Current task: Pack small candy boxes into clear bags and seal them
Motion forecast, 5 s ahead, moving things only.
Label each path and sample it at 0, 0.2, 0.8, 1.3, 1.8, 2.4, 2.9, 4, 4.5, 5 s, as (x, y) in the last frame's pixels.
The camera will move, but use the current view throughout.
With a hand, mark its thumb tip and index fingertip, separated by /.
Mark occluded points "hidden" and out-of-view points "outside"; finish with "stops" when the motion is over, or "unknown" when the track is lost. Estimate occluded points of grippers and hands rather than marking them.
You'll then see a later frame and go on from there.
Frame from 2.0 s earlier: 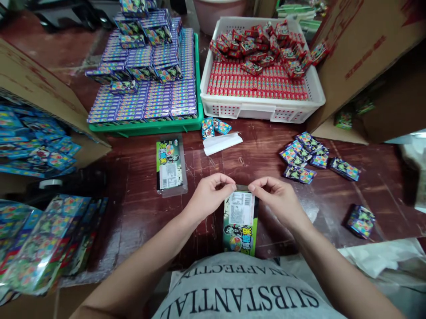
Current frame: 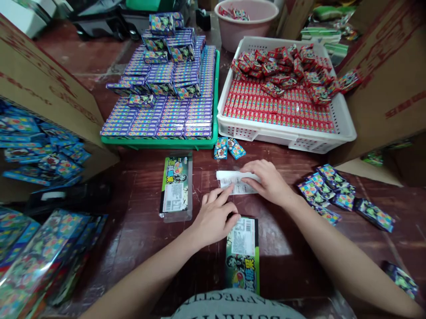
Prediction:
clear bag with green printed card: (242, 254) (242, 254) (248, 262) (250, 269) (243, 243) (270, 271) (269, 290) (289, 318) outside (145, 235)
white label strip: (236, 182) (231, 181) (244, 183) stops
left hand: (237, 216)/(234, 217) (237, 217)/(234, 218) (242, 233)/(245, 231) (245, 238)/(249, 236) (228, 217)/(221, 203) (263, 262)/(249, 213) (261, 245)/(267, 242) (281, 268)/(280, 260) (276, 271)/(278, 262) (184, 252)/(142, 214)
right hand: (244, 180)/(241, 175) (240, 181)/(232, 172) (263, 237)/(251, 217) (260, 237)/(251, 210) (285, 248)/(307, 219) (282, 254)/(328, 223) (289, 257)/(310, 224) (324, 302)/(321, 295) (290, 276)/(286, 266) (165, 207)/(169, 198)

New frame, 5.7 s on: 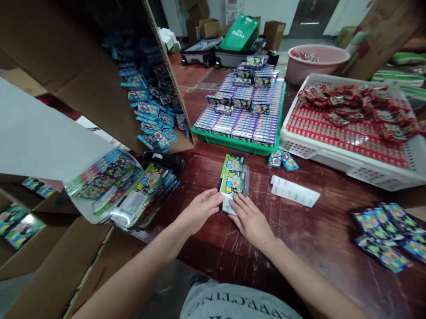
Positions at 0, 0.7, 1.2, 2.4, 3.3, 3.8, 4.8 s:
clear bag with green printed card: (233, 188) (243, 231) (263, 220) (251, 225) stops
small blue candy box: (276, 159) (276, 159) (276, 159) (281, 153) (350, 267) (339, 264) (322, 251)
small purple candy box: outside outside outside (403, 289) (378, 288) (358, 277) (341, 268)
left hand: (224, 195)/(222, 190) (269, 233)/(278, 218) (292, 219)/(281, 212) (292, 157)/(294, 161) (360, 287)/(373, 249) (353, 287)/(377, 257) (371, 121)/(382, 106)
right hand: (232, 216)/(227, 201) (280, 220)/(285, 225) (305, 219)/(301, 213) (395, 296)/(419, 269) (385, 309)/outside (367, 303)/(409, 264) outside

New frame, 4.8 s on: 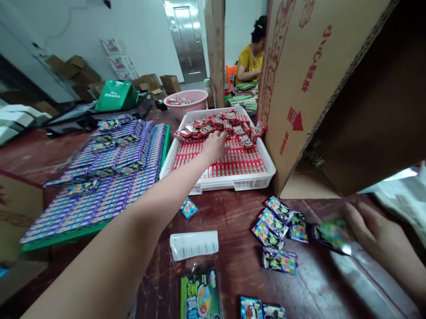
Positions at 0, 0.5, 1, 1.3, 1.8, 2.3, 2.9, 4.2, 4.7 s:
clear bag with green printed card: (201, 297) (201, 297) (201, 297) (201, 297) (201, 297) (206, 297) outside outside outside
small blue candy box: (251, 308) (251, 308) (251, 308) (251, 308) (251, 308) (251, 308) outside hidden hidden
small purple candy box: (273, 312) (273, 312) (273, 312) (273, 312) (273, 312) (273, 312) outside hidden hidden
small red candy box: hidden (212, 146) (256, 213) outside outside outside hidden outside outside
small green candy box: (335, 232) (338, 293) (339, 314) outside outside outside outside hidden outside
left hand: (228, 148)/(228, 135) (217, 155)/(210, 147) (221, 138)/(215, 133) (335, 305)/(342, 297) outside/(318, 302) outside outside outside outside
right hand: (340, 213)/(345, 223) (334, 314)/(322, 266) outside/(330, 282) outside/(352, 285) outside/(343, 308) outside outside outside outside

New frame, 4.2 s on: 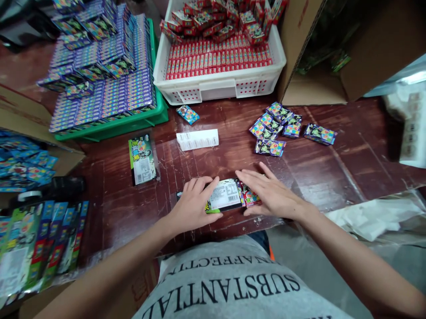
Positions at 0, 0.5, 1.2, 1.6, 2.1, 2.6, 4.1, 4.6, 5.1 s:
clear bag with green printed card: (214, 196) (216, 194) (219, 198) (219, 197) (218, 186) (209, 209) (202, 200) stops
white label strip: (198, 139) (198, 139) (198, 139) (198, 139) (198, 139) (198, 139) (187, 141) (193, 145) (192, 146)
small green candy box: hidden (263, 188) (263, 201) (258, 195) (238, 177) hidden hidden hidden hidden
left hand: (219, 214)/(220, 181) (220, 213)/(223, 180) (222, 217)/(227, 183) (223, 215)/(228, 181) (221, 204)/(213, 170) (202, 195)/(190, 170) (172, 156)/(174, 155) (171, 132)/(176, 136) (170, 132)/(176, 142)
right hand: (247, 214)/(240, 174) (253, 205)/(244, 182) (254, 215)/(245, 193) (256, 218)/(250, 177) (243, 208)/(239, 166) (215, 183)/(211, 173) (178, 145)/(180, 134) (176, 134)/(180, 135) (172, 128)/(172, 105)

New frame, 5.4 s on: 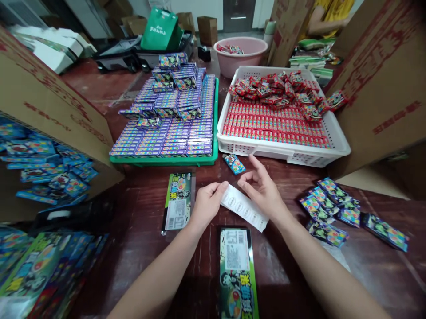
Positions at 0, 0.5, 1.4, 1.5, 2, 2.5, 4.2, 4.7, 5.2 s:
clear bag with green printed card: (238, 271) (240, 277) (230, 260) (223, 219) (275, 285) (265, 294) (280, 308) (87, 257) (73, 252)
left hand: (227, 183)/(228, 194) (231, 237)/(234, 238) (223, 234)/(213, 223) (202, 220)/(193, 200) (268, 295)/(262, 246) (268, 263)/(265, 259) (282, 315)/(281, 287) outside/(21, 287) (42, 294)/(0, 280)
right hand: (242, 183)/(250, 156) (254, 232)/(251, 198) (279, 254)/(295, 219) (296, 256)/(324, 224) (309, 270)/(344, 235) (304, 276)/(328, 240) (297, 299)/(286, 281) (158, 278)/(152, 249) (115, 285)/(106, 261)

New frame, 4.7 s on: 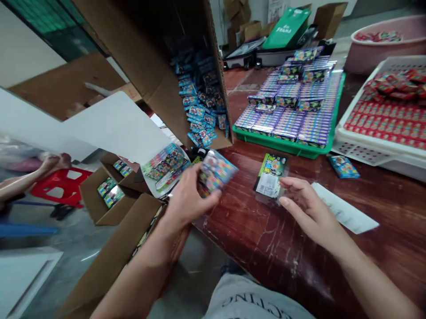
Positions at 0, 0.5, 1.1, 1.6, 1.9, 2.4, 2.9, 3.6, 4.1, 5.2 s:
clear bag with green printed card: (214, 173) (196, 169) (173, 147) (183, 184) (188, 184) (186, 182) hidden hidden hidden hidden
stack of filled candy bags: (197, 181) (197, 181) (197, 181) (197, 181) (197, 181) (192, 191) (198, 195) (199, 182) (197, 171) (166, 177)
white display box with open lid: (165, 168) (165, 168) (165, 168) (165, 168) (165, 168) (165, 168) (165, 168) (165, 168) (167, 180) (168, 172)
left hand: (224, 192)/(210, 164) (201, 177)/(184, 163) (167, 177)/(122, 149) (139, 196)/(144, 184) (189, 218)/(176, 190) (185, 207)/(174, 186) unknown
right hand: (280, 197)/(279, 179) (237, 192)/(235, 176) (189, 136)/(196, 134) (193, 168)/(195, 171) (206, 162)/(200, 166) (196, 166)/(200, 155) (214, 194)/(208, 164) (217, 184)/(207, 170) (216, 176)/(209, 159) (181, 175)/(169, 164)

